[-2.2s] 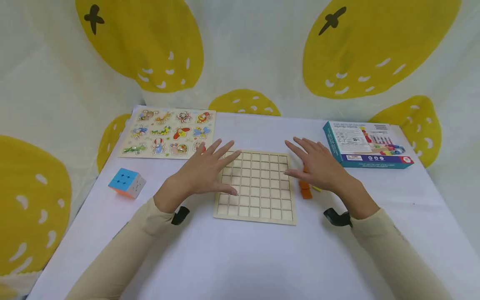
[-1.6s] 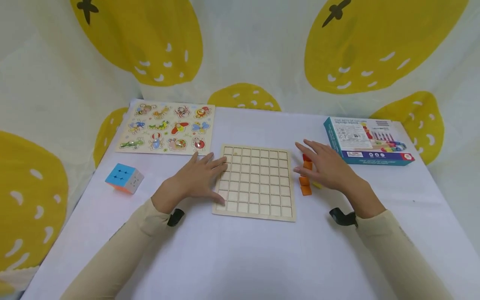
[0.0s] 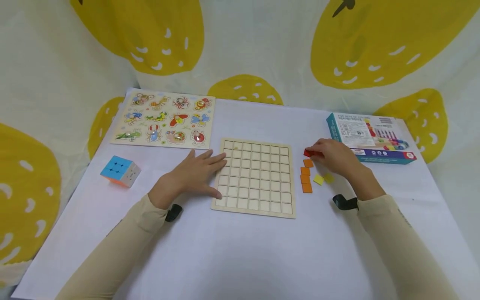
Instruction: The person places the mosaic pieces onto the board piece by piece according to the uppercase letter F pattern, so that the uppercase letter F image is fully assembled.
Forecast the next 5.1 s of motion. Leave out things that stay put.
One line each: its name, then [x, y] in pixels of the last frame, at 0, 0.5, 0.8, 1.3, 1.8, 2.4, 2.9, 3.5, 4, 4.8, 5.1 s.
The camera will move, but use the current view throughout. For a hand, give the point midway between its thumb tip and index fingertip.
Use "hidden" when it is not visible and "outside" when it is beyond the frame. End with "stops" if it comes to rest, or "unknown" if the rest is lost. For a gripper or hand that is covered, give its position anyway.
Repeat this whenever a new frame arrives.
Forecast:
red square tile: [308, 153] [308, 151] [307, 152] [294, 151] [262, 153] [247, 153] stops
right hand: [314, 156] [315, 155] [314, 154] [300, 154] [266, 156] [252, 156] [251, 157] [265, 156] [318, 155] [321, 156] [321, 158]

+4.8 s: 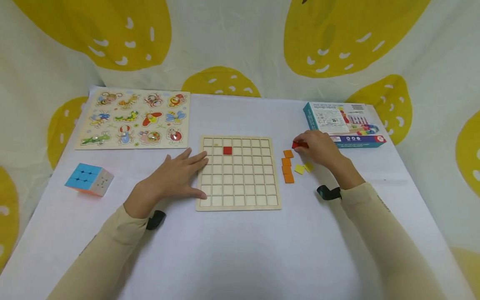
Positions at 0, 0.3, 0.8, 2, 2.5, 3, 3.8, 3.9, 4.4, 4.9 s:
red square tile: [295, 145] [295, 146] [294, 144] [238, 151] stops
right hand: [300, 147] [300, 149] [298, 147] [241, 153] [240, 154] [241, 157] [304, 148] stops

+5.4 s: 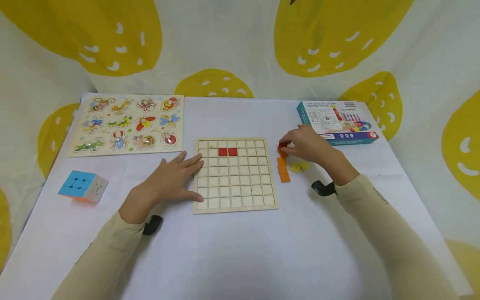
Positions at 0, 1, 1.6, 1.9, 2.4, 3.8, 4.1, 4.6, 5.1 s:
red square tile: [282, 146] [243, 152] stops
orange square tile: [283, 153] [283, 153] [283, 153] [283, 153] [283, 153] [271, 151] [245, 155] [226, 162] [223, 163]
right hand: [286, 148] [247, 155] [246, 155] [255, 154] [290, 157] [272, 154] [249, 160] [230, 165] [227, 166]

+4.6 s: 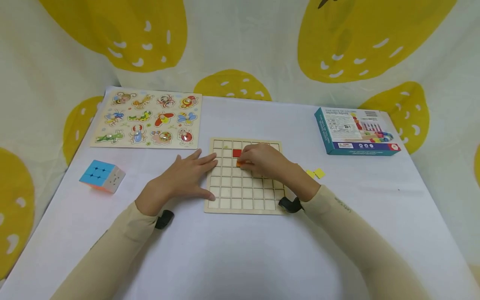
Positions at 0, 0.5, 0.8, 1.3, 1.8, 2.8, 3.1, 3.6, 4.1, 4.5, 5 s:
orange square tile: [295, 167] [295, 167] [295, 167] [295, 167] [294, 167] [294, 168] [293, 166] [291, 165] [292, 164] [277, 161] [242, 172]
right hand: [244, 167] [241, 167] [241, 167] [241, 170] [259, 168] [297, 168] [297, 168] [294, 167] [295, 168] [279, 163] [245, 175]

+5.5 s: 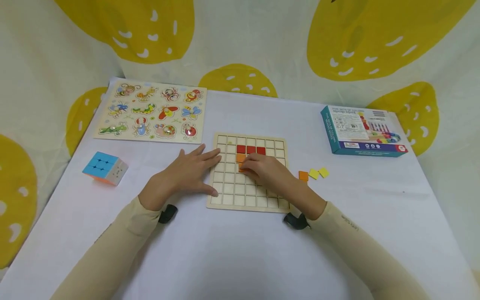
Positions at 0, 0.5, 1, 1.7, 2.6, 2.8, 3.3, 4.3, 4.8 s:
orange square tile: [303, 176] [303, 176] [303, 176] hidden [304, 176] [303, 175] [297, 170] [245, 178] [242, 178]
right hand: [246, 173] [244, 173] [245, 175] [293, 172] [310, 178] [308, 178] [300, 174] [249, 183] [245, 183]

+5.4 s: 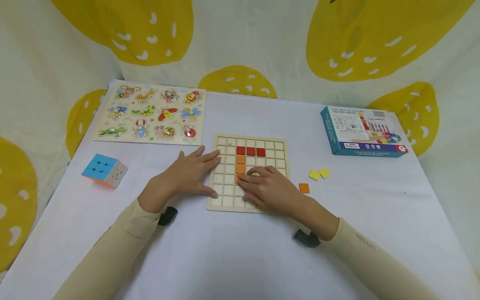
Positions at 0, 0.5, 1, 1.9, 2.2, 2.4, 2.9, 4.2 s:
orange square tile: [304, 188] [304, 188] [304, 188] [305, 187] [295, 187] [281, 187] [249, 189] [240, 189]
right hand: [243, 190] [252, 187] [300, 189] [309, 190] [298, 190] [281, 191] [250, 192] [248, 200]

